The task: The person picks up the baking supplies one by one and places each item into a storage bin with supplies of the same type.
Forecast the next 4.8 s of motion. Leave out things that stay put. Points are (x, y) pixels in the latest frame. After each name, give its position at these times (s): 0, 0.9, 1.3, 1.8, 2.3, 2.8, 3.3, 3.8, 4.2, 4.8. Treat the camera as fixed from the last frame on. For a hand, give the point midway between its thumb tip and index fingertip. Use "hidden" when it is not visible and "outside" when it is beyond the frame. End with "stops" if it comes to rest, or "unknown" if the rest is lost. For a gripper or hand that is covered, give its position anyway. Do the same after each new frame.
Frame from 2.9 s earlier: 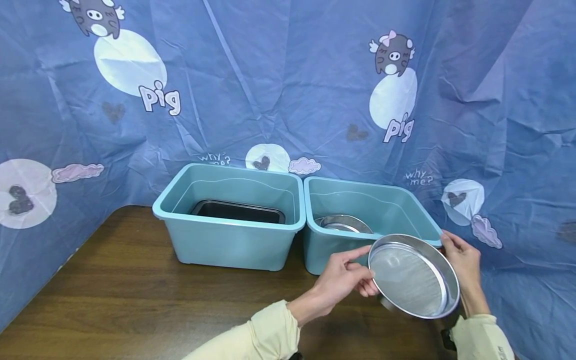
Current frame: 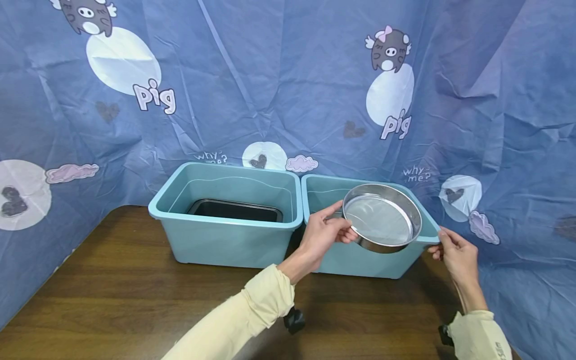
round metal flour sieve: (382, 217) (376, 209) (372, 206) (368, 202) (366, 200) (365, 199) (363, 198) (358, 222) (344, 223) (344, 223)
left hand: (343, 209) (338, 202) (336, 199) (333, 197) (332, 194) (332, 191) (332, 190) (338, 192) (338, 193) (332, 194)

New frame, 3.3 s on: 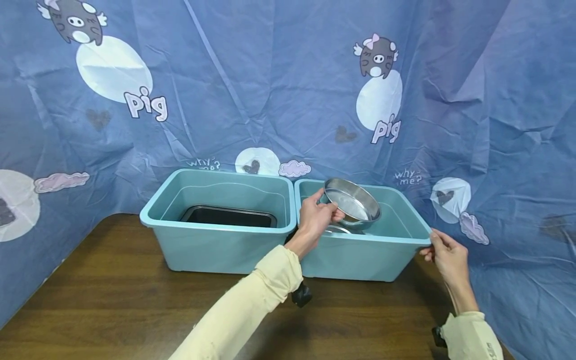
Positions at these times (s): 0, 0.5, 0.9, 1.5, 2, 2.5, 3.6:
round metal flour sieve: (352, 202) (348, 225) (333, 227) stops
left hand: (324, 194) (331, 196) (330, 196) (324, 198) (324, 205) (322, 218) (289, 249)

